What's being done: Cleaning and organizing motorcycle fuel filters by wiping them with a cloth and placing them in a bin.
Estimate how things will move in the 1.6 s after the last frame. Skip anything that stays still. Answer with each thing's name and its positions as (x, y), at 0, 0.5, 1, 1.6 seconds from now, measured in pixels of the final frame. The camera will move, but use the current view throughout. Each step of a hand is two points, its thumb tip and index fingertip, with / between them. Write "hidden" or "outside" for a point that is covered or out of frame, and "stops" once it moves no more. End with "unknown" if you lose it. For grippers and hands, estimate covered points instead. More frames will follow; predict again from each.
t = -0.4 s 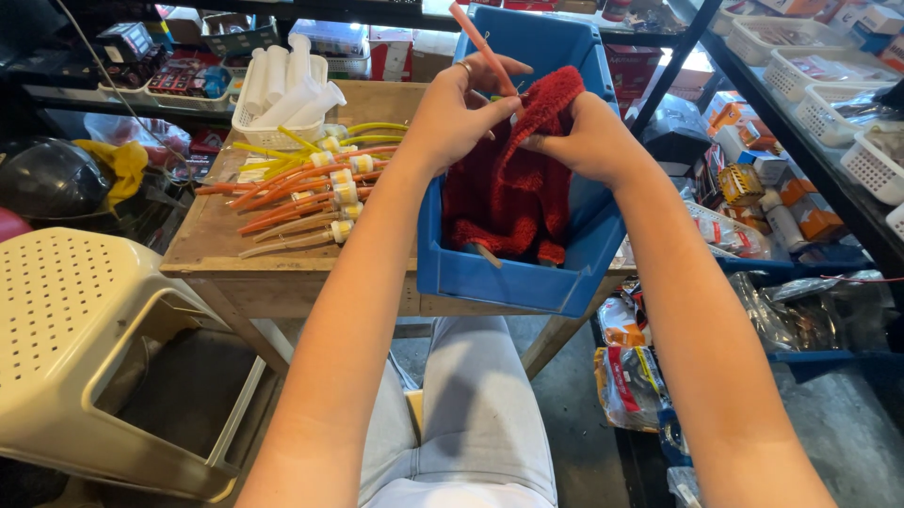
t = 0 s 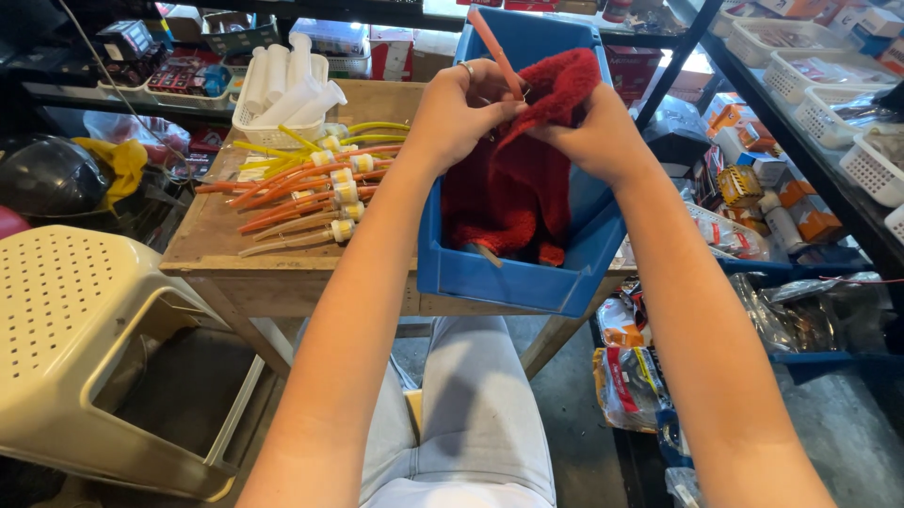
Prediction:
left hand: (523, 109)/(521, 89) (525, 113)/(510, 99) (522, 119)/(509, 71) (521, 125)/(524, 76)
right hand: (529, 130)/(530, 84) (529, 131)/(532, 106) (527, 133)/(527, 109) (532, 134)/(535, 111)

